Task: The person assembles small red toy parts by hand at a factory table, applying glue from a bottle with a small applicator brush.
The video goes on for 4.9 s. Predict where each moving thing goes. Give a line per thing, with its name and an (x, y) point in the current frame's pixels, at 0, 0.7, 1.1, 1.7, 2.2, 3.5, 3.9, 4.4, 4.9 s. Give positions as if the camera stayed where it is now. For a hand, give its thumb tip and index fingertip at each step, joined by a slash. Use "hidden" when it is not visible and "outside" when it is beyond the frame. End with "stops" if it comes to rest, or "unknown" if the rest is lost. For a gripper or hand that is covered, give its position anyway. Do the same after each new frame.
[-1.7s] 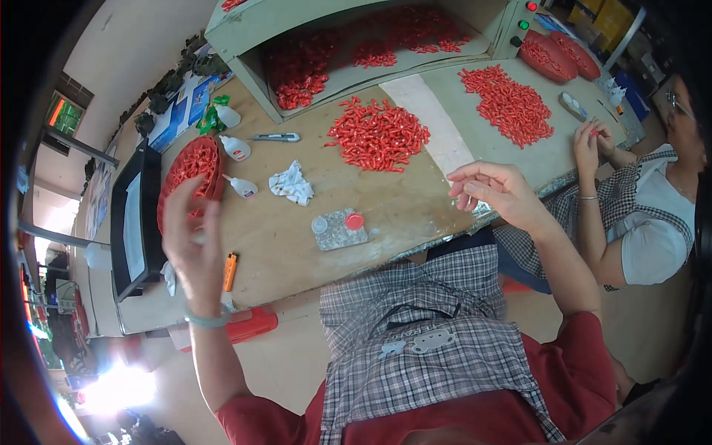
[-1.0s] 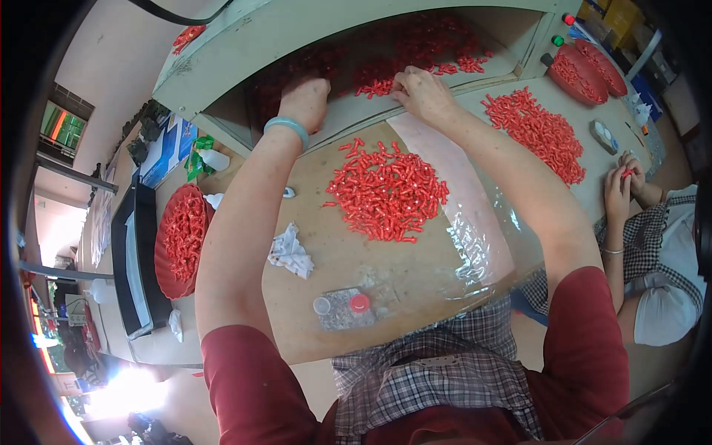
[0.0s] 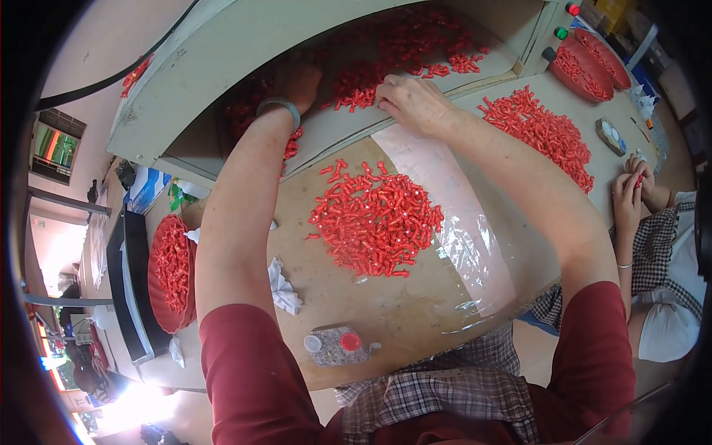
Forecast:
red toy figure body: hidden (328, 84) (412, 368) (379, 382) (376, 382) (347, 380) (347, 381) (342, 375) (343, 375)
small red toy limb: hidden (430, 181) (436, 349) (401, 378) (393, 378) (368, 344) (363, 335) stops
left hand: (310, 76)/(312, 69) (316, 77)/(323, 71) (401, 367)/(412, 354) (395, 381)/(393, 375) (386, 381)/(384, 379) (347, 387)/(349, 368) stops
right hand: (385, 102)/(386, 96) (440, 175)/(415, 172) (443, 346)/(428, 341) (407, 377)/(405, 374) (404, 377)/(400, 372) (376, 341)/(372, 338) (372, 334)/(368, 329) (385, 339)/(368, 340) (388, 338)/(367, 341)

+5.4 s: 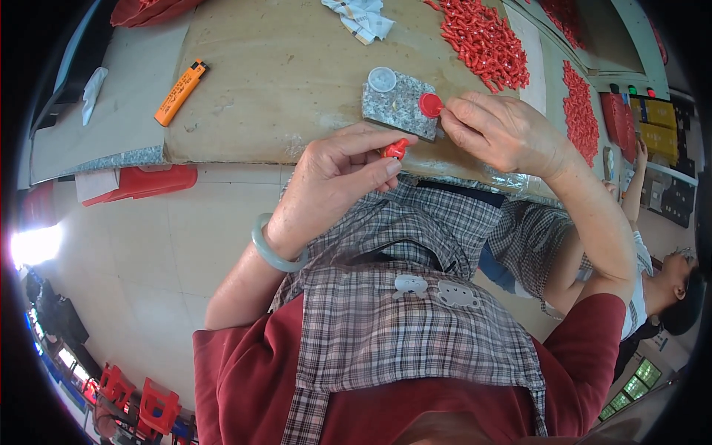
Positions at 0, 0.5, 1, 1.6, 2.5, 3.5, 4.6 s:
red toy figure body: (395, 149) (399, 150) (422, 159) (432, 170) (437, 190) (433, 191) (429, 188)
small red toy limb: (442, 107) (453, 112) (462, 163) (451, 173) hidden hidden (436, 189)
left hand: (395, 163)/(411, 140) (400, 161)/(414, 138) (417, 168)/(426, 139) (427, 178)/(432, 155) (430, 194)/(445, 178) (426, 194)/(441, 180) (416, 186)/(441, 174)
right hand: (468, 131)/(456, 116) (473, 123)/(465, 113) (477, 170)/(476, 160) (460, 182)/(468, 176) (459, 201)/(459, 194) (457, 198)/(454, 195) (432, 198)/(447, 187)

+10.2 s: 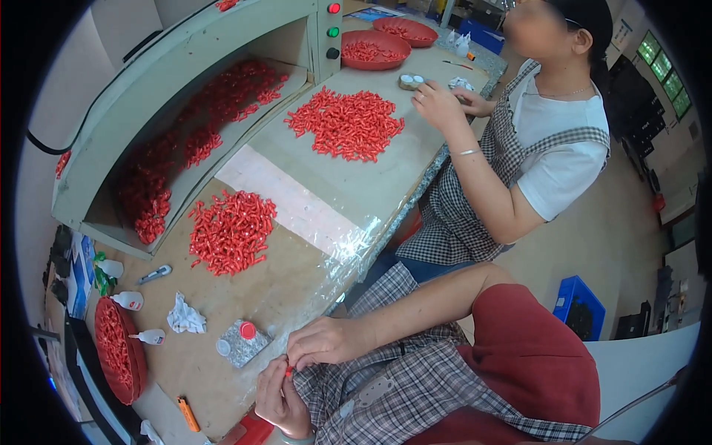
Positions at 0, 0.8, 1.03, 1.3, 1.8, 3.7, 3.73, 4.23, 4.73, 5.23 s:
red toy figure body: (289, 372) (288, 367) (289, 370) (289, 366) (307, 357) (280, 347) (277, 347) (274, 363) (272, 372) (262, 362)
small red toy limb: hidden hidden hidden hidden hidden (282, 339) (279, 338) (279, 352) (280, 368) (268, 361)
left hand: (285, 372)/(282, 362) (286, 371)/(282, 361) (286, 371)/(282, 361) (287, 370)/(284, 360) (303, 361)/(294, 352) (176, 377)/(159, 360) (194, 377)/(175, 360) (276, 378)/(242, 340) (274, 373)/(263, 367) (264, 365)/(250, 364)
right hand: (304, 370)/(297, 363) (303, 369)/(296, 360) (305, 370)/(298, 362) (306, 369)/(298, 362) (320, 351)/(314, 347) (284, 334)/(278, 335) (280, 331)/(274, 334) (282, 350)/(277, 347) (288, 370)/(273, 363) (282, 365)/(269, 361)

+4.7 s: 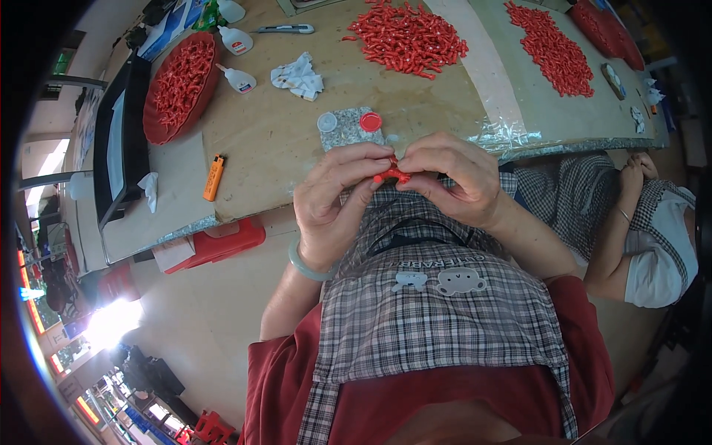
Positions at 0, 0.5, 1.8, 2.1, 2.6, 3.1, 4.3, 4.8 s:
red toy figure body: (386, 175) (380, 158) (307, 116) (313, 119) (312, 107) (324, 122) (345, 121) (350, 131)
small red toy limb: (402, 176) (390, 161) hidden hidden hidden hidden hidden hidden
small red toy limb: hidden hidden hidden hidden hidden outside (379, 105) (376, 114)
left hand: (381, 177)/(384, 161) (371, 165)/(371, 150) (318, 122)/(300, 108) (326, 126)/(311, 112) (325, 114)/(319, 103) (335, 131)/(330, 112) (375, 118)/(374, 106) (377, 128)/(371, 115)
right hand: (403, 184)/(405, 164) (395, 176)/(398, 160) (370, 78)/(356, 76) outside outside outside (395, 114)/(383, 44) (391, 108)/(381, 99)

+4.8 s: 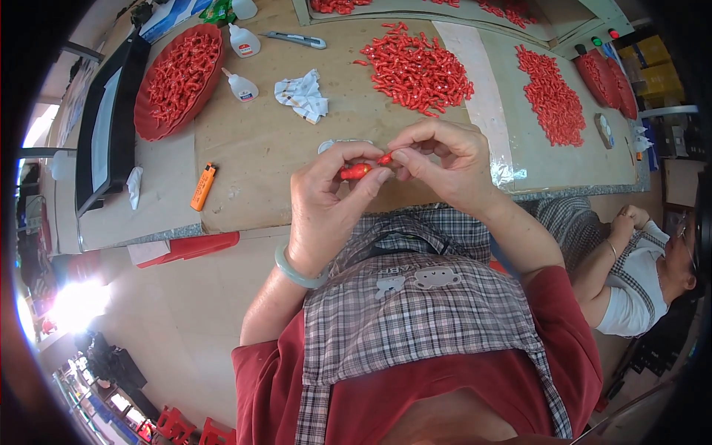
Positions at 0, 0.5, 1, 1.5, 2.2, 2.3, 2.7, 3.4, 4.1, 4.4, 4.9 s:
red toy figure body: (356, 171) (347, 169) (342, 170) (335, 180) (331, 182) (332, 182) (333, 182) (354, 173) (374, 179) (377, 180) (383, 189)
small red toy limb: (385, 159) (384, 166) (392, 158) (391, 158) (384, 158) (384, 158) (387, 158) (392, 159) (388, 180) (389, 181) (395, 191)
left hand: (383, 172)/(378, 158) (375, 170)/(375, 162) (350, 175)/(353, 156) (342, 186)/(342, 168) (335, 192)/(334, 171) (336, 192)/(335, 171) (338, 191)/(336, 174) (352, 179)/(353, 162) (370, 186)/(373, 169) (373, 188)/(374, 170) (380, 196)/(384, 178)
right hand: (400, 155)/(392, 145) (393, 168)/(385, 156) (399, 153)/(395, 155) (396, 154)/(399, 154) (389, 148)/(396, 145) (388, 148)/(395, 142) (391, 148)/(398, 140) (399, 153)/(395, 152) (400, 188)/(398, 173) (401, 190)/(399, 175) (411, 201)/(405, 189)

